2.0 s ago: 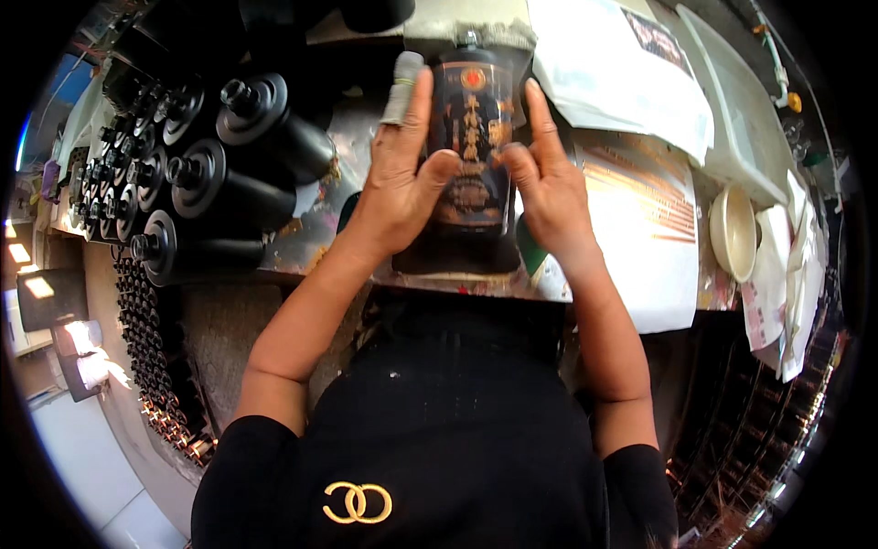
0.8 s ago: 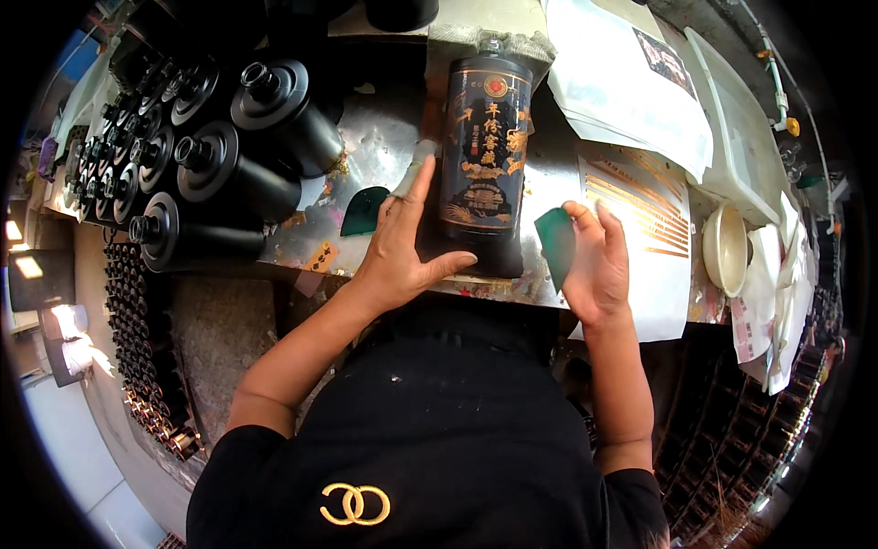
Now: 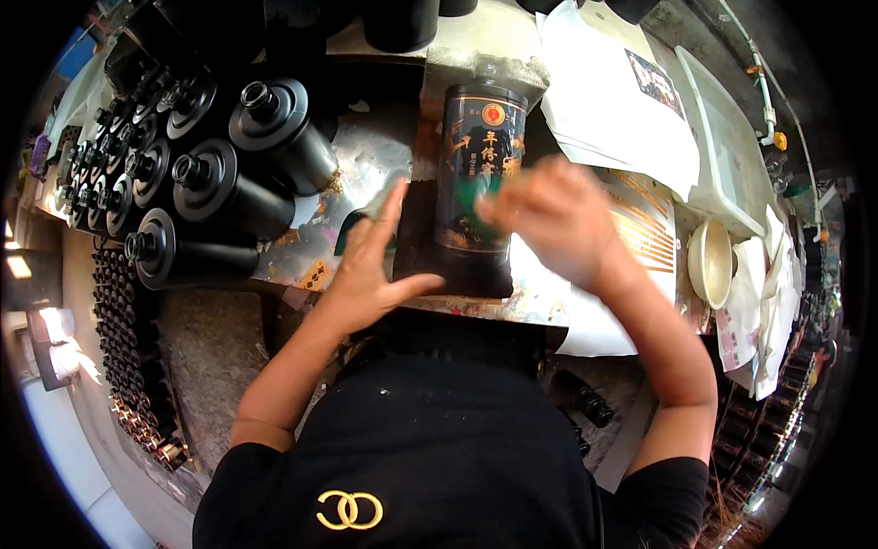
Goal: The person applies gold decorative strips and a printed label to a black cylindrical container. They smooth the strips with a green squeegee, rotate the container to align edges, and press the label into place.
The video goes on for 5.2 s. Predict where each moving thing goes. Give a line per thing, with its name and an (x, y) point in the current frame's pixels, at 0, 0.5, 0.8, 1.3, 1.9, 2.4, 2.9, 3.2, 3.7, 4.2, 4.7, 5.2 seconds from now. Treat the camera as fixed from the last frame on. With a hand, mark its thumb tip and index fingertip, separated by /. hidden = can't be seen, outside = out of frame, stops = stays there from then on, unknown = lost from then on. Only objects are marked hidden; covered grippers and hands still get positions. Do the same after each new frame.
black bottle with gold printed label: (481, 167) (481, 167) (481, 167) (481, 167) (481, 167) (481, 167) (481, 167) (481, 167) (465, 168) (458, 167) (454, 167) (446, 168)
bright green squeegee: (475, 200) (484, 165) (558, 180) (536, 147) (559, 179) (528, 206) (552, 203) (527, 205) (528, 217) (518, 224) (544, 129) (517, 149)
dark green squeegee: (351, 231) (367, 230) (353, 185) (436, 119) (405, 147) (428, 185) (402, 190) (450, 201) (405, 202) (395, 204) (406, 233) (396, 236)
left hand: (433, 279)/(397, 180) (374, 246)/(354, 208) (374, 176)/(359, 164) (452, 101)/(431, 93) (429, 135)/(410, 120) (440, 168)/(418, 154) (419, 179)/(397, 157) (465, 195)/(440, 162) (408, 189)/(396, 178) (401, 184)/(393, 178) (439, 258)/(422, 191) (423, 260)/(418, 203)
right hand: (520, 207)/(491, 195) (524, 173)/(511, 163) (553, 184)/(561, 171) (535, 142)/(547, 118) (548, 180)/(566, 153) (530, 206)/(545, 179) (544, 205)/(569, 177) (518, 208)/(547, 173) (530, 218)/(539, 194) (514, 228)/(532, 202) (536, 153)/(546, 134) (535, 170)/(540, 158)

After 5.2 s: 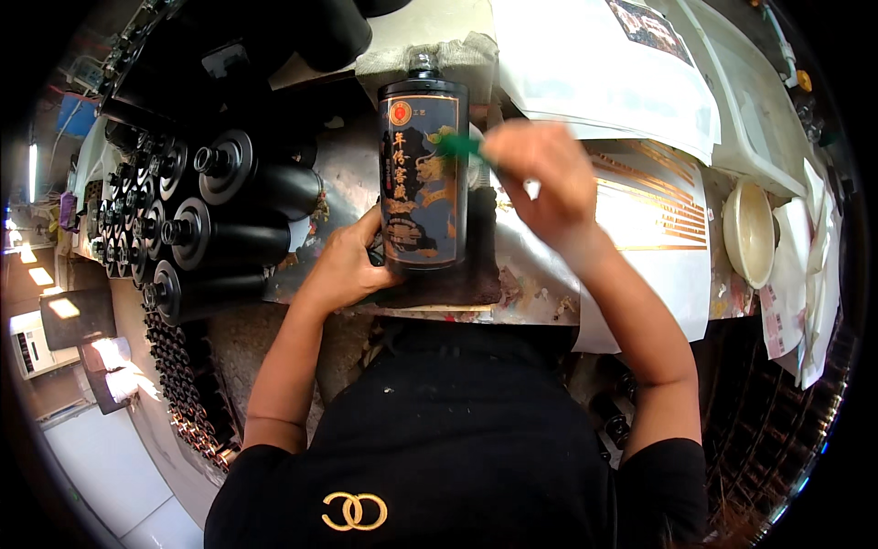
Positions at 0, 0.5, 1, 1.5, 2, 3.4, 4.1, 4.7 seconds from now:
bright green squeegee: (462, 145) (498, 150) (485, 172) (458, 181) (451, 267) (482, 72) (447, 241) (479, 72)
left hand: (409, 269)/(402, 210) (404, 269)/(402, 214) (407, 271)/(402, 217) (403, 272)/(400, 217) (403, 269)/(403, 212) (406, 264)/(405, 204) (413, 259)/(408, 194) (414, 261)/(395, 188)
right hand: (498, 162)/(495, 149) (494, 142)/(512, 117) (483, 164)/(502, 132) (458, 189)/(470, 151) (478, 265)/(466, 258) (492, 94)/(482, 77) (473, 229)/(452, 209) (487, 102)/(470, 67)

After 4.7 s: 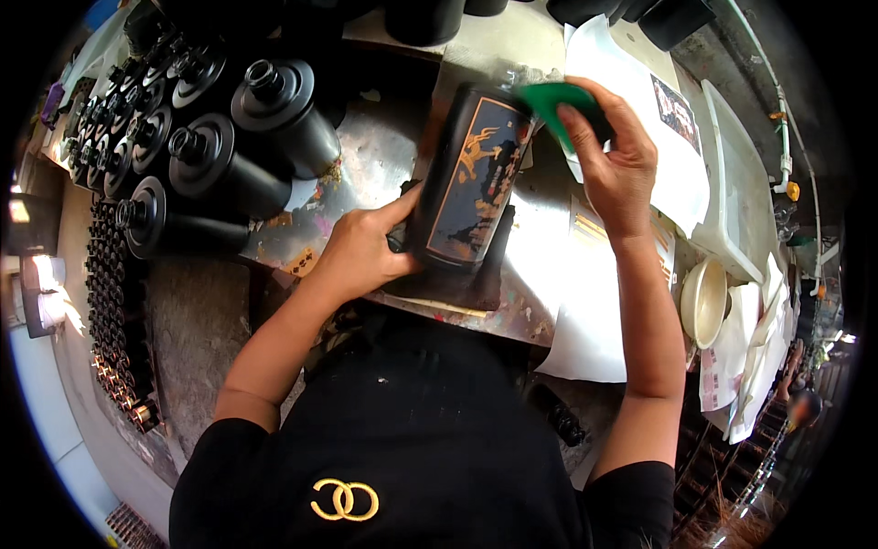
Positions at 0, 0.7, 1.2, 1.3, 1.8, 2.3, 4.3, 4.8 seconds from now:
bright green squeegee: (560, 108) (467, 330) (593, 333) (624, 307) (653, 257) (651, 258) (582, 302) (578, 240)
dark green squeegee: (399, 236) (403, 241) (341, 200) stops
gold decorative strip: hidden hidden hidden hidden hidden (640, 221) (540, 214) (527, 114)
left hand: (425, 254)/(427, 179) (426, 263)/(427, 186) (362, 201)/(373, 155) (369, 201)/(382, 156) (376, 204)/(385, 163) (380, 190)/(388, 147) (518, 221)/(532, 217) (455, 79)/(457, 64)
right hand: (554, 135)/(557, 102) (487, 341)/(472, 320) (615, 282)/(607, 273) (649, 269)/(647, 257) (671, 227)/(669, 235) (661, 229)/(661, 233) (597, 199)/(543, 166) (609, 154)/(596, 146)

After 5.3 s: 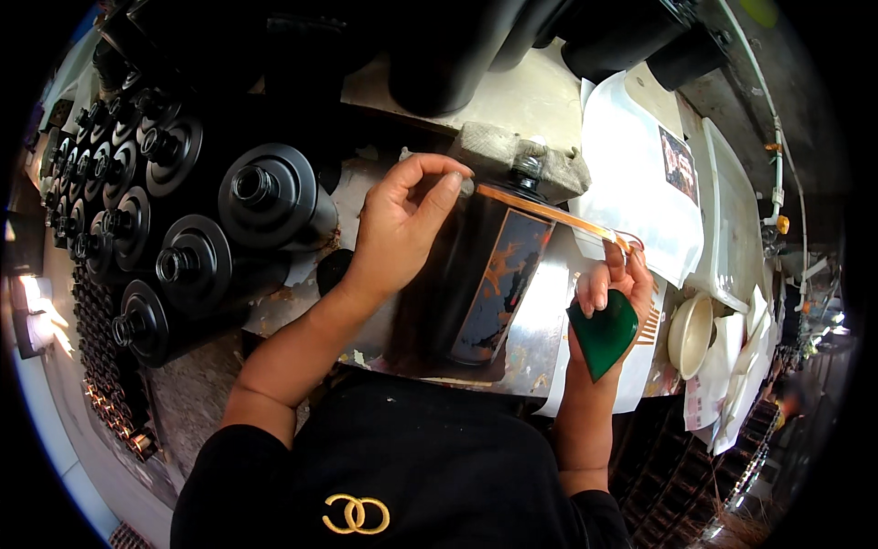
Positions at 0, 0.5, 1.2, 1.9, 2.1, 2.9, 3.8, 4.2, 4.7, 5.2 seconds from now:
bright green squeegee: (602, 332) (601, 329) (599, 329) (589, 321) (589, 322) (594, 327) (598, 329) (593, 325) (591, 327) (566, 322)
gold decorative strip: (551, 213) (559, 217) (565, 219) (559, 218) (559, 219) (554, 215) (557, 220) (552, 219) (550, 219) (530, 217)
left hand: (457, 178)/(465, 172) (495, 193)/(490, 166) (511, 190)/(494, 168) (508, 188)/(494, 167) (507, 184)/(493, 167) (482, 177)/(478, 163) (496, 189)/(481, 164) (471, 187)/(472, 165) (467, 223)/(450, 172) (488, 202)/(480, 187)
right hand: (643, 258)/(630, 240) (639, 259)/(626, 240) (637, 258)/(624, 240) (621, 252)/(609, 236) (623, 254)/(612, 238) (626, 256)/(613, 239) (631, 260)/(617, 237) (627, 257)/(611, 236) (623, 258)/(610, 238) (592, 245)/(583, 241)

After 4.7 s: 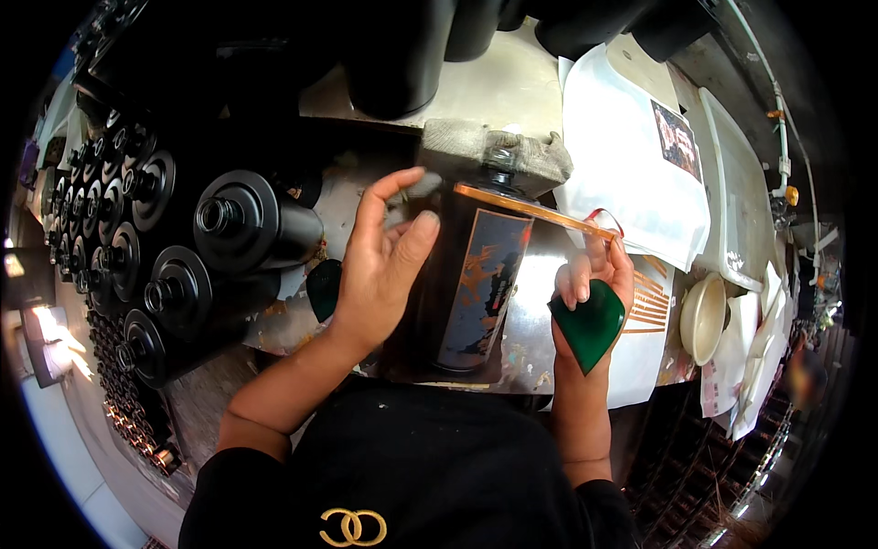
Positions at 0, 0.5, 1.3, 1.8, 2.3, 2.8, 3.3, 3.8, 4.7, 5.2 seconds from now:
bright green squeegee: (589, 323) (561, 319) (564, 308) (565, 318) (554, 309) (561, 312) (549, 306) (538, 311) (544, 310) (531, 319)
gold decorative strip: (538, 210) (518, 211) (520, 207) (519, 207) (514, 206) (515, 206) (509, 205) (501, 203) (525, 207) (492, 197)
left hand: (436, 226)/(421, 173) (459, 201)/(458, 185) (493, 226)/(451, 189) (496, 215)/(453, 184) (483, 204)/(454, 184) (452, 188)/(450, 187) (480, 195)/(451, 182) (436, 208)/(418, 174) (491, 198)/(487, 186) (483, 268)/(427, 177)
right hand: (620, 246)/(603, 226) (584, 235)/(574, 231) (584, 226)/(576, 222) (593, 231)/(588, 217) (574, 227)/(564, 217) (585, 230)/(578, 221) (568, 223)/(572, 214) (558, 223)/(566, 211) (565, 221)/(574, 210) (559, 221)/(505, 223)

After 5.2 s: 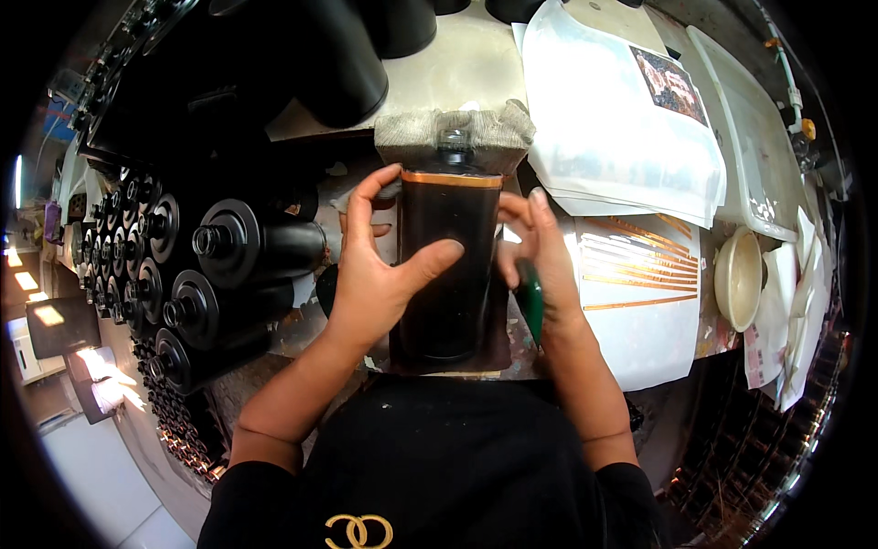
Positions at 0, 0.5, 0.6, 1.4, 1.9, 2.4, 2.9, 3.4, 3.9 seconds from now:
bright green squeegee: (530, 299) (508, 332) (516, 330) (538, 272) (537, 276) (528, 258) (517, 206) (521, 206) (526, 206)
gold decorative strip: (453, 180) (452, 174) (449, 176) (471, 179) (474, 180) (478, 181) (445, 171) stops
left hand: (458, 252)/(395, 173) (400, 211)/(417, 190) (392, 204)/(391, 172) (450, 181)/(449, 160) (463, 179)/(461, 149) (464, 243)/(451, 169) (442, 235)/(438, 195) (454, 241)/(431, 187) (444, 231)/(446, 193)
right hand: (540, 192)/(490, 204) (461, 242)/(474, 199) (481, 227)/(478, 210) (492, 168)/(472, 203) (493, 168)/(471, 204) (580, 195)/(530, 212) (520, 190)/(542, 178) (525, 193)/(543, 183) (530, 189)/(547, 185)

